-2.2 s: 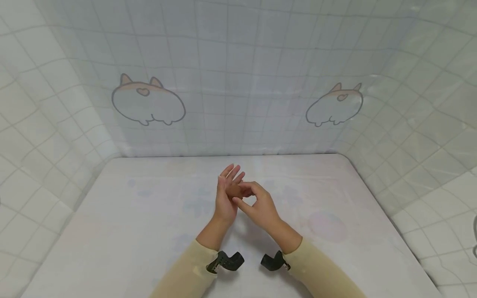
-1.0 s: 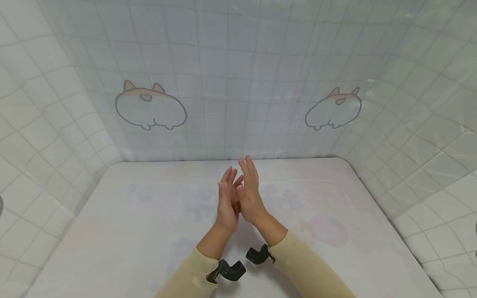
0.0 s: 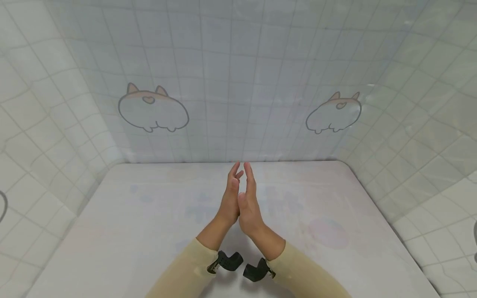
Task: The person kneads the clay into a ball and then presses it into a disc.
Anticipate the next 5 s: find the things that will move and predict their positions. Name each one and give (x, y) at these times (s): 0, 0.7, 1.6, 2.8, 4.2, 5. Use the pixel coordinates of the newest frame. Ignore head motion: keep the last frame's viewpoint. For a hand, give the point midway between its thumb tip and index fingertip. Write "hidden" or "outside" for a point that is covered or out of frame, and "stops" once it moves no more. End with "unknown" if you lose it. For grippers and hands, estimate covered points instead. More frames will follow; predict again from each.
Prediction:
brown lump of clay: (239, 204) (244, 199) (240, 201) (236, 196) (243, 194) (238, 199)
left hand: (231, 170) (228, 172) (231, 166) (219, 162) (226, 169) (224, 165)
right hand: (238, 178) (244, 164) (240, 177) (232, 175) (239, 166) (235, 181)

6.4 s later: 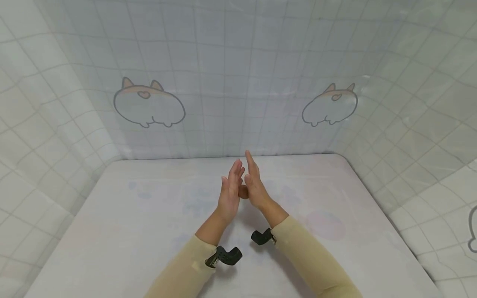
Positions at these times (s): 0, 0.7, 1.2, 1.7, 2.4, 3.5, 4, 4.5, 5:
left hand: (225, 167) (225, 163) (234, 171) (233, 174) (221, 164) (233, 174) (227, 172) (223, 164) (224, 163)
right hand: (240, 163) (238, 177) (239, 170) (242, 162) (236, 173) (242, 158) (241, 159) (235, 172) (237, 179)

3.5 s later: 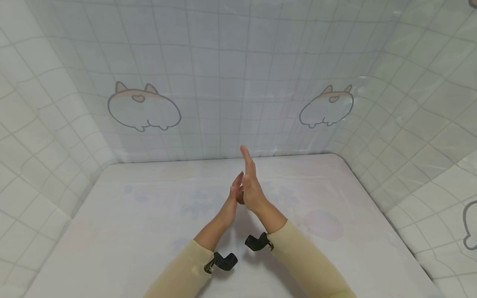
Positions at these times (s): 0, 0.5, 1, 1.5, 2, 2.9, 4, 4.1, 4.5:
brown lump of clay: (241, 197) (240, 196) (235, 197) (234, 201) (238, 202) (234, 200) (242, 207) stops
left hand: (230, 178) (224, 177) (219, 169) (221, 167) (228, 176) (214, 169) (232, 182) (235, 184) (227, 184)
right hand: (238, 162) (238, 163) (232, 176) (234, 183) (237, 173) (229, 180) (244, 174) (246, 172) (242, 175)

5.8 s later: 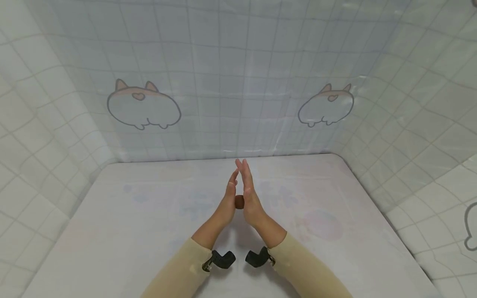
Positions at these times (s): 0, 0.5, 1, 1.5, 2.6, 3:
left hand: (227, 175) (227, 180) (216, 173) (214, 166) (221, 174) (216, 167)
right hand: (240, 174) (238, 163) (232, 173) (227, 183) (236, 165) (233, 173)

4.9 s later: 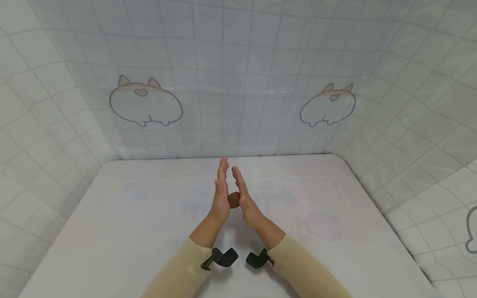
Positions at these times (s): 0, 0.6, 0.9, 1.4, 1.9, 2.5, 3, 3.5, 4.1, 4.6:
brown lump of clay: (234, 199) (241, 196) (244, 197) (240, 197) (234, 199) (240, 198) (240, 197) (238, 197) (237, 199) (242, 199)
left hand: (214, 167) (227, 171) (233, 176) (222, 171) (215, 164) (228, 171) (228, 175) (219, 169) (224, 167) (230, 174)
right hand: (234, 182) (243, 169) (247, 163) (238, 170) (232, 181) (240, 170) (239, 163) (236, 171) (237, 178) (243, 165)

